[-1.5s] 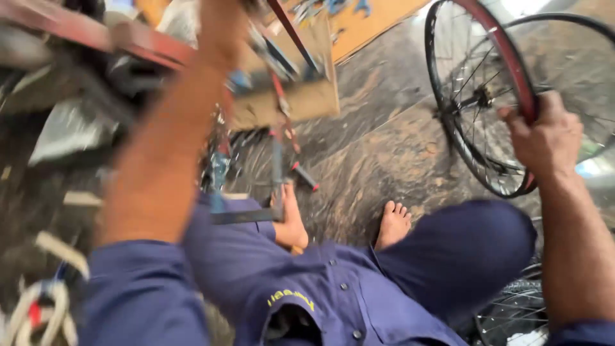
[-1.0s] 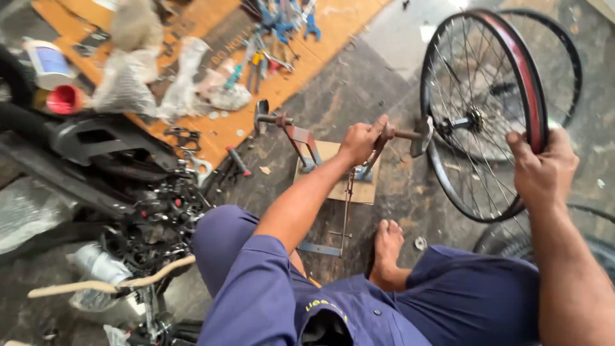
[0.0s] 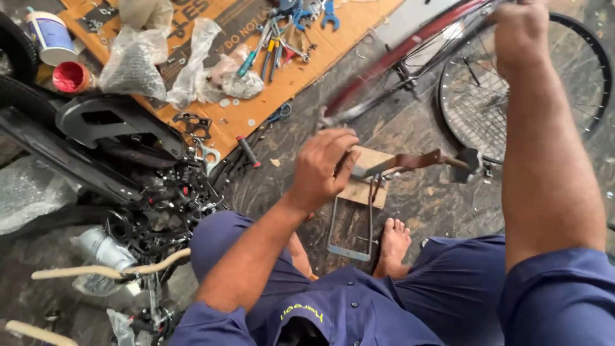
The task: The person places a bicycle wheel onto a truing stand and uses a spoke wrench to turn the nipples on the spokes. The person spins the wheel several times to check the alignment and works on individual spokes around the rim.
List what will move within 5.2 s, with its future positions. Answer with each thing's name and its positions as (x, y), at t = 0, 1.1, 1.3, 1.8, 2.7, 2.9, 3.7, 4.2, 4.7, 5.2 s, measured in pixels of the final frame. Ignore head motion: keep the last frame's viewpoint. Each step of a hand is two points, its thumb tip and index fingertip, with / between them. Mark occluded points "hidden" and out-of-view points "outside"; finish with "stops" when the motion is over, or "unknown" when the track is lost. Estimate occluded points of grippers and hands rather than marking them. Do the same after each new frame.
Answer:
bicycle wheel with red rim tape: (408, 62) (399, 146) (400, 158) (389, 155) (400, 144) (399, 142) (402, 139) (400, 144) (404, 140) (402, 139)
metal truing stand on wooden base: (370, 173) (363, 180) (363, 180) (356, 184) (353, 166) (352, 165) (356, 165) stops
left hand: (359, 154)/(353, 135) (418, 197)/(413, 145) (412, 216)/(411, 169) (349, 233)/(329, 206) (336, 206)/(337, 217) (336, 206)/(337, 216) (330, 184)/(326, 183) (391, 129)/(379, 106) (388, 128)/(373, 115) (388, 126)/(372, 116)
right hand: (491, 19)/outside (410, 210)/(410, 189) (402, 190)/(402, 178) (385, 159)/(386, 163) (387, 169)/(391, 154) (386, 166)/(394, 145) (389, 169)/(403, 148) (379, 174)/(383, 162) (461, 158)/(478, 124) (480, 156)/(466, 134)

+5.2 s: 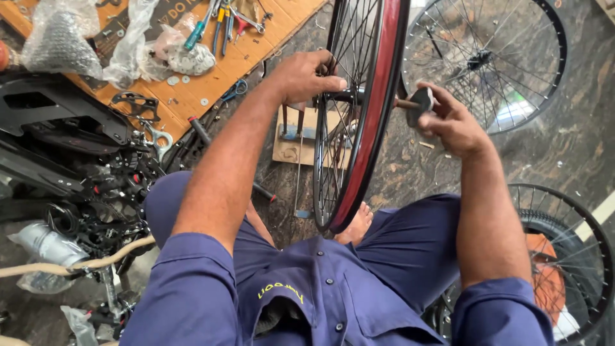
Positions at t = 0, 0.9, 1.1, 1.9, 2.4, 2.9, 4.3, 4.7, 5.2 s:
metal truing stand on wooden base: (319, 127) (319, 127) (319, 127) (319, 127) (321, 135) (320, 124) (306, 125) (307, 132) (307, 132)
left hand: (344, 84)/(329, 76) (343, 88)/(327, 80) (342, 88)/(327, 80) (345, 88)/(329, 80) (297, 62)/(281, 57) (297, 39)/(282, 37) (308, 91)/(294, 66) (306, 89)/(294, 70) (309, 93)/(298, 73)
right hand: (436, 110)/(423, 90) (422, 123)/(424, 89) (427, 104)/(432, 92) (447, 88)/(425, 95) (386, 115)/(394, 100) (384, 75)/(404, 85) (380, 74)/(385, 78) (379, 78)/(387, 80) (378, 83)/(388, 85)

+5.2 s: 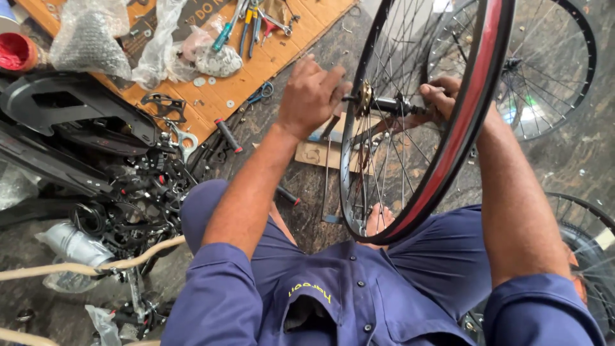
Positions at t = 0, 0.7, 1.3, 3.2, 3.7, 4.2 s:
bicycle wheel with red rim tape: (409, 106) (404, 102) (406, 102) (394, 111) stops
left hand: (353, 94)/(342, 74) (348, 93)/(350, 83) (338, 97)/(341, 78) (338, 59)/(317, 58) unknown
right hand: (422, 86)/(429, 88) (413, 112)/(413, 91) (412, 113)/(424, 94) (439, 97)/(437, 105) unknown

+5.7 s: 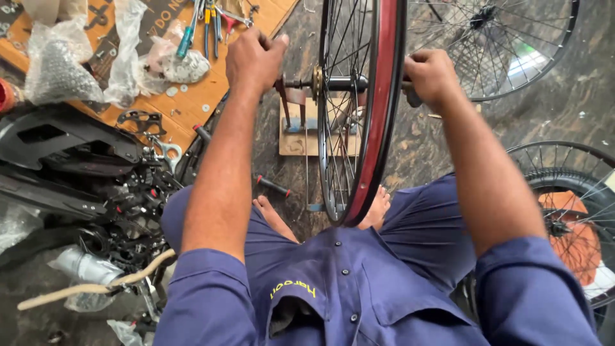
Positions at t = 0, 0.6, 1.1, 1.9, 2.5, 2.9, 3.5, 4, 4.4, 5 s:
metal truing stand on wooden base: (325, 117) (322, 115) (321, 114) (318, 115) (316, 113) (317, 114) (327, 109) (339, 120) (339, 130) (326, 116)
left hand: (285, 39)/(269, 52) (282, 35)/(265, 50) (280, 33)/(264, 48) (280, 31)/(262, 43) (277, 32)/(264, 46) (278, 33)/(264, 48) (287, 25)/(286, 46) (256, 46)/(254, 59) (233, 28)/(220, 11) (230, 20)/(226, 14)
right hand: (402, 59)/(401, 71) (380, 80)/(389, 81) (400, 79)/(409, 64) (414, 52)/(413, 50) (404, 50)/(397, 54) (400, 50)/(401, 57) (429, 46)/(431, 50) (443, 71)/(444, 77) (439, 92)/(440, 105) (414, 77)/(416, 85)

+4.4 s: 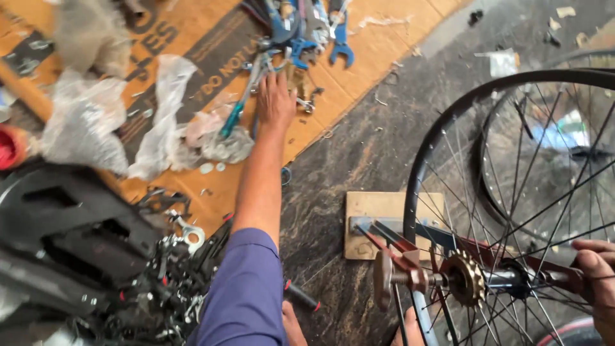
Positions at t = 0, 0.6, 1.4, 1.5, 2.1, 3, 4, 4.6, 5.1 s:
metal truing stand on wooden base: (418, 242) (413, 232) (410, 244) (410, 243) (409, 244) (416, 242) outside stops
blue pliers with red handle tips: (293, 40) (280, 49) (269, 54) (261, 68) (224, 154) (238, 173) hidden outside outside
pliers with yellow and dark handles: (262, 110) (262, 110) (262, 110) (262, 110) (262, 110) (255, 126) outside outside outside
left hand: (296, 93)/(283, 73) (289, 74)/(283, 64) (258, 45)/(244, 44) (216, 39)/(221, 41) (264, 115)/(250, 118) (260, 132)/(257, 131) outside outside outside
right hand: (590, 254)/(582, 265) (562, 236)/(559, 241) (571, 251)/(565, 261) (571, 249)/(565, 252) (568, 246)/(563, 244) (569, 233)/(565, 233) outside outside outside

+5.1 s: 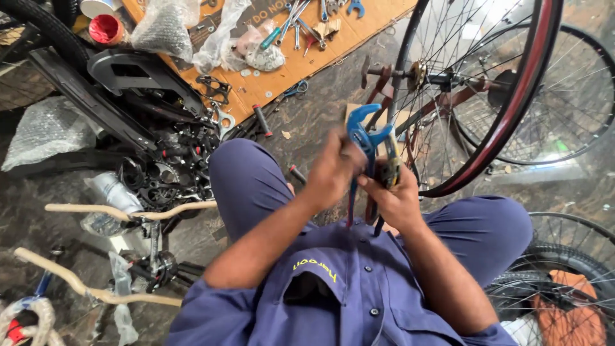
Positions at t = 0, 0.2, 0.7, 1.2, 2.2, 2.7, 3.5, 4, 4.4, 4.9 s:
bicycle wheel with red rim tape: (459, 80) (459, 80) (459, 80) (466, 89) (468, 109) (469, 111) (462, 116) stops
blue pliers with red handle tips: (363, 154) (365, 156) (360, 151) (358, 162) (392, 138) (394, 134) (392, 139) stops
pliers with yellow and dark handles: (389, 173) (398, 172) (415, 198) (462, 209) (442, 227) (444, 228) (453, 193) (446, 185) (452, 192) (445, 186)
left hand: (354, 149)/(362, 138) (364, 172)/(359, 173) (363, 156)/(367, 151) (362, 177)/(362, 151) (397, 143)/(396, 125) (399, 141)/(393, 117) (402, 147)/(402, 123) stops
right hand: (360, 180)/(368, 169) (370, 180)/(381, 171) (408, 188)/(407, 177) (461, 183)/(457, 182) (440, 196)/(433, 194) (433, 203)/(429, 196) (435, 193)/(428, 188) (433, 172)/(426, 172) (437, 169)/(431, 164) (436, 161)/(429, 163)

